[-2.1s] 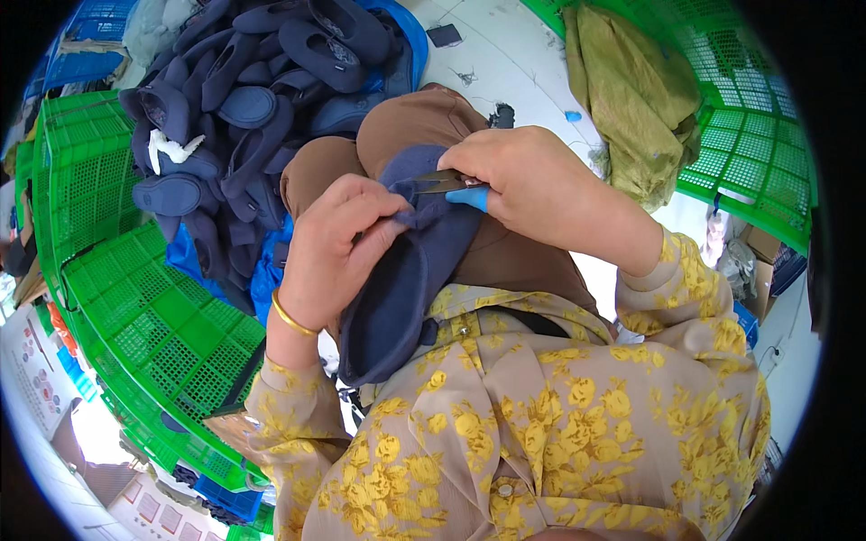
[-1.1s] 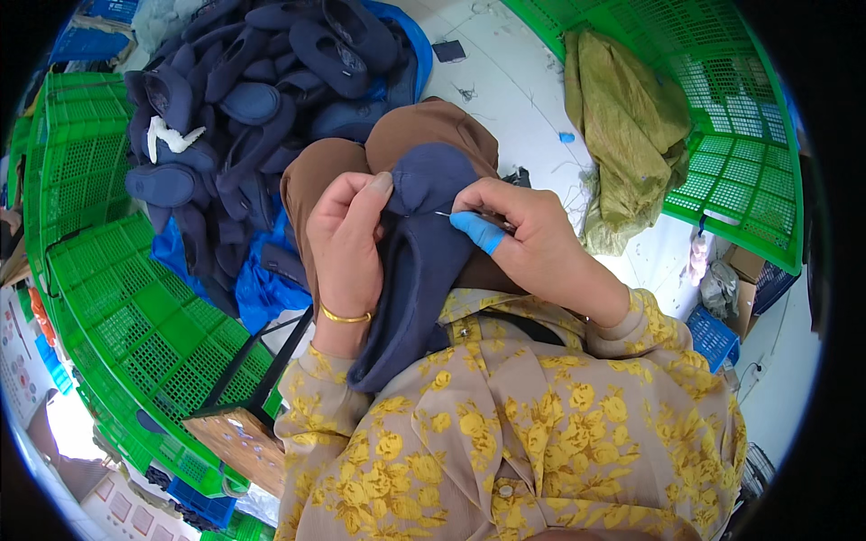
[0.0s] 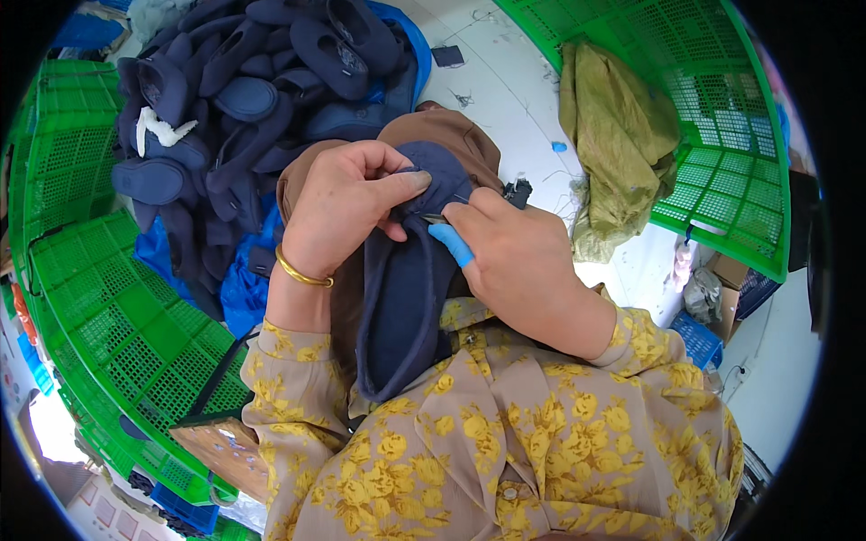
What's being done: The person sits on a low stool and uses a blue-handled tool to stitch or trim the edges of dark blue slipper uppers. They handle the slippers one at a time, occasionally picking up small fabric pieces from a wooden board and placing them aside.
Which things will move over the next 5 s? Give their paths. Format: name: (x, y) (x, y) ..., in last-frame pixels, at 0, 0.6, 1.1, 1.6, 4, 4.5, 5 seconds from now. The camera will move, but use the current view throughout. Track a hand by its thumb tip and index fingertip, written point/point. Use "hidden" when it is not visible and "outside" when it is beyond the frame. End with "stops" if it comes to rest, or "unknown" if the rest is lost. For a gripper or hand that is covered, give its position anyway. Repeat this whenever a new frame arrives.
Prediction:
black thread snips: (453, 215) (456, 214) (488, 192) (486, 196) hidden hidden (765, 173)
left hand: (425, 174)/(419, 177) (424, 176)/(418, 178) (423, 178)/(417, 177) (422, 174)/(417, 177) (275, 320)/(271, 316) (320, 282)/(321, 280) (338, 283)/(327, 269)
right hand: (466, 261)/(467, 234) (474, 256)/(461, 226) (465, 239)/(465, 225) (466, 241)/(464, 229) unknown

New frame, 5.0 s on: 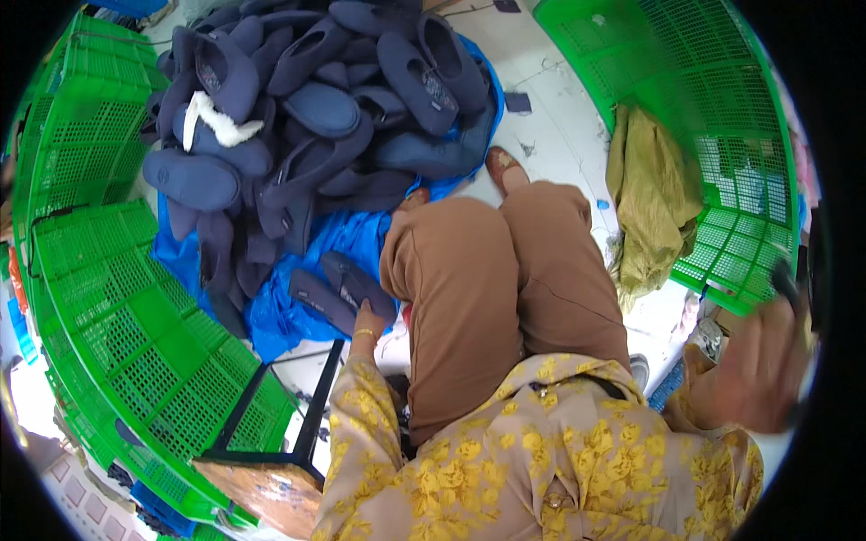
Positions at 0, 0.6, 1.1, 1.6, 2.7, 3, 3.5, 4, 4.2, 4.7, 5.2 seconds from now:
navy slipper with floral lining: (357, 284) (344, 294) (573, 352) (558, 340) stops
black thread snips: (785, 287) (736, 261) (663, 305) (618, 371) (626, 396) (625, 401) (633, 416) (629, 403) (637, 391) (614, 426) (611, 439)
small navy fabric bow: (530, 398) (530, 398) (530, 398) hidden (565, 417) (565, 419) (566, 433) (558, 422) (544, 428) (540, 437) (540, 441)
sewing needle: hidden hidden hidden hidden (594, 405) (597, 405) (609, 415) (602, 407) (594, 420) (575, 447) (576, 452)
left hand: (377, 316)/(364, 299) (360, 302)/(349, 306) (552, 347)/(541, 330) (504, 392)/(517, 382) (565, 438)/(569, 416) (566, 440)/(571, 415) (567, 450)/(572, 424) (558, 439)/(561, 417) (544, 443)/(562, 435) (545, 447)/(551, 448) (548, 449)/(551, 453)

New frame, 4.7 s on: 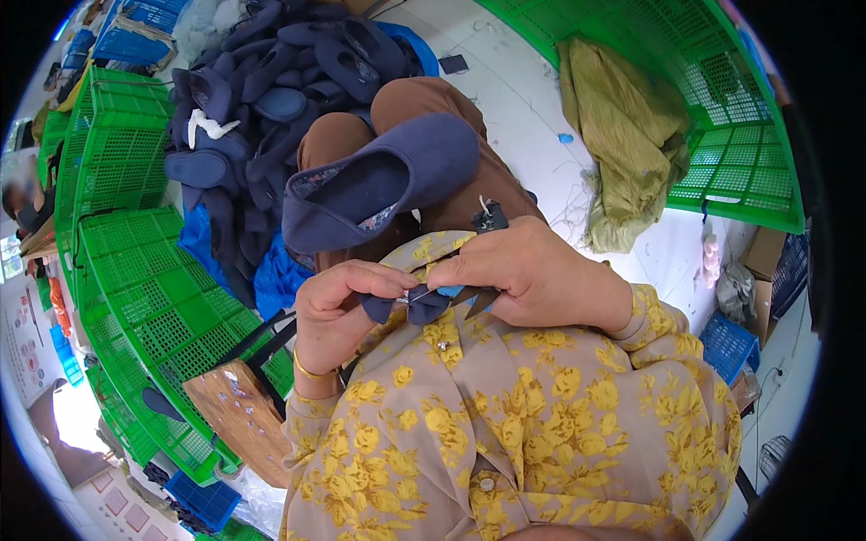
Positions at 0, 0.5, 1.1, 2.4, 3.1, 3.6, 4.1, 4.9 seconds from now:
black thread snips: (483, 277) (482, 295) (492, 273) (475, 293) (483, 227) (455, 232) (464, 248) (593, 192)
small navy fabric bow: (405, 300) (406, 305) (423, 318) (428, 316) (416, 281) (409, 272) (417, 253) (432, 219)
left hand: (397, 302)/(391, 294) (402, 305)/(394, 302) (417, 313)/(422, 302) (420, 313)/(423, 301) (405, 279)/(403, 274) (400, 264)/(399, 257) (412, 259)/(411, 252) (421, 221)/(423, 228)
right hand: (485, 292)/(442, 281) (479, 301)/(441, 290) (487, 305)/(461, 298) (471, 311)/(442, 310) (470, 259)/(439, 244) (434, 266)/(423, 262) (441, 276)/(421, 274) (546, 201)/(549, 158)

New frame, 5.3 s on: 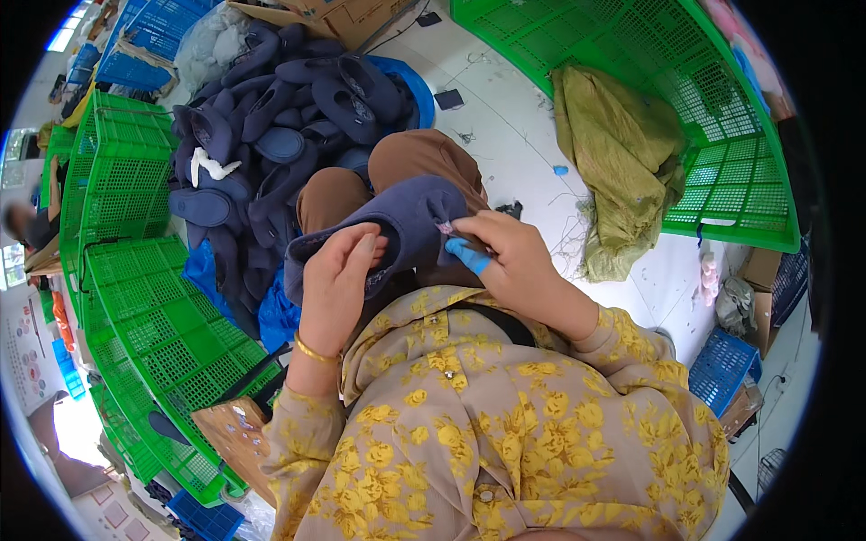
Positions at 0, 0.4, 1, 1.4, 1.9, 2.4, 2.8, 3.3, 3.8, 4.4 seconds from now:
navy slipper with floral lining: (379, 233) (385, 246) (391, 247) (390, 246) (389, 241) (389, 245) stops
black thread snips: (476, 243) (455, 245) (452, 252) (448, 253) (470, 245) (457, 275) (451, 274) (444, 268) (454, 265) (444, 256)
small navy fabric bow: (445, 229) (429, 236) (432, 242) (428, 247) (425, 254) (416, 259) (415, 259) (417, 258) (419, 262) (425, 259)
left hand: (369, 234)/(381, 233) (403, 249)/(411, 249) (407, 251)/(415, 250) (427, 240)/(420, 256) (415, 246)/(418, 246) (408, 256)/(418, 241) (408, 259)/(417, 241) (410, 259)/(422, 246) (412, 264)/(422, 251) (419, 269)/(426, 256)
right hand: (478, 254)/(455, 234) (461, 251)/(446, 235) (466, 267)/(454, 250) (462, 267)/(454, 255) (458, 257)/(457, 250) (453, 278)/(439, 261) (450, 280)/(440, 260) (444, 274)/(438, 256) (455, 280)/(447, 252) (451, 256)/(439, 238)

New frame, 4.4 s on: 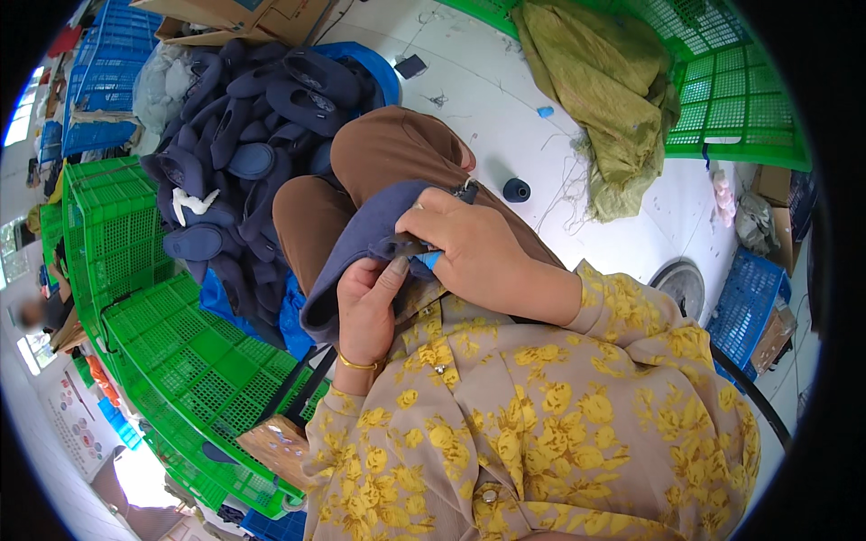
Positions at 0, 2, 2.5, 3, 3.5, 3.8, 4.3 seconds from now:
black thread snips: (421, 246) (442, 257) (437, 273) (431, 265) (449, 229) (445, 222) (432, 221)
small navy fabric bow: (403, 253) (410, 257) (419, 246) (420, 242) (427, 244) (426, 243) (410, 243)
left hand: (399, 265)/(405, 248) (407, 267)/(408, 264) (423, 262)/(411, 265) (422, 269)/(413, 266) (404, 251)/(410, 259) (404, 247)/(413, 261) (403, 245)/(409, 254)
right hand: (429, 245)/(410, 229) (459, 275)/(453, 269) (460, 276)/(454, 269) (454, 265)/(449, 258) (462, 225)/(429, 232) (457, 220)/(425, 232) (423, 236)/(431, 220)

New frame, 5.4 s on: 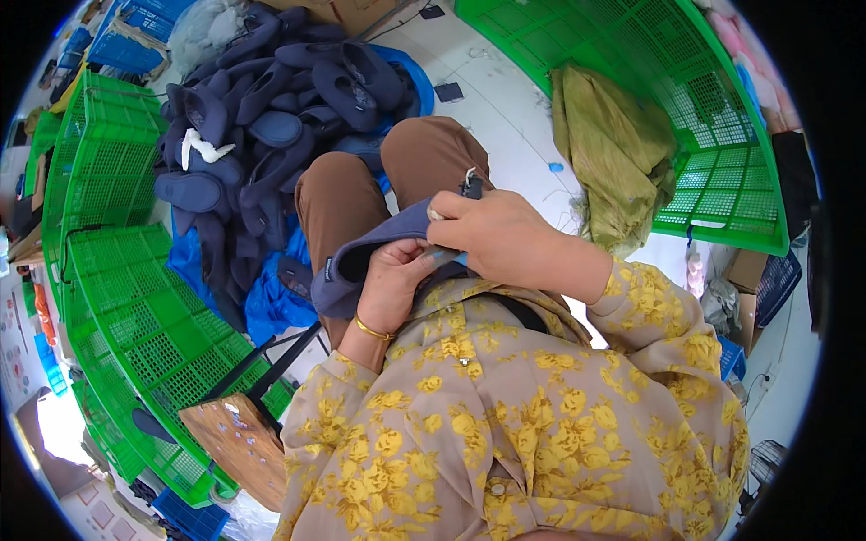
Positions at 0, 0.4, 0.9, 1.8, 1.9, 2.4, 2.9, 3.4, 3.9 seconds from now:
navy slipper with floral lining: (382, 238) (381, 239) (376, 243) (334, 247) (339, 247) (350, 244) (356, 244) stops
black thread snips: (445, 249) (447, 257) (466, 195) (395, 282) (397, 286) (412, 305) stops
small navy fabric bow: hidden hidden (434, 247) (357, 310) (359, 311) (369, 317) stops
sewing needle: hidden hidden hidden (362, 289) (366, 296) (379, 308) (377, 313) hidden hidden
left hand: (436, 255)/(444, 245) (437, 252)/(442, 251) (447, 268)/(439, 263) (364, 321)/(343, 306) (360, 324)/(345, 310) (362, 325)/(355, 312) stops
right hand: (463, 248)/(451, 242) (456, 256)/(441, 249) (421, 221)/(416, 218) (394, 287)/(374, 282) (400, 291)/(376, 289) (427, 300)/(391, 301) (419, 303)/(387, 305) (423, 302)/(387, 308) (412, 304)/(382, 309)

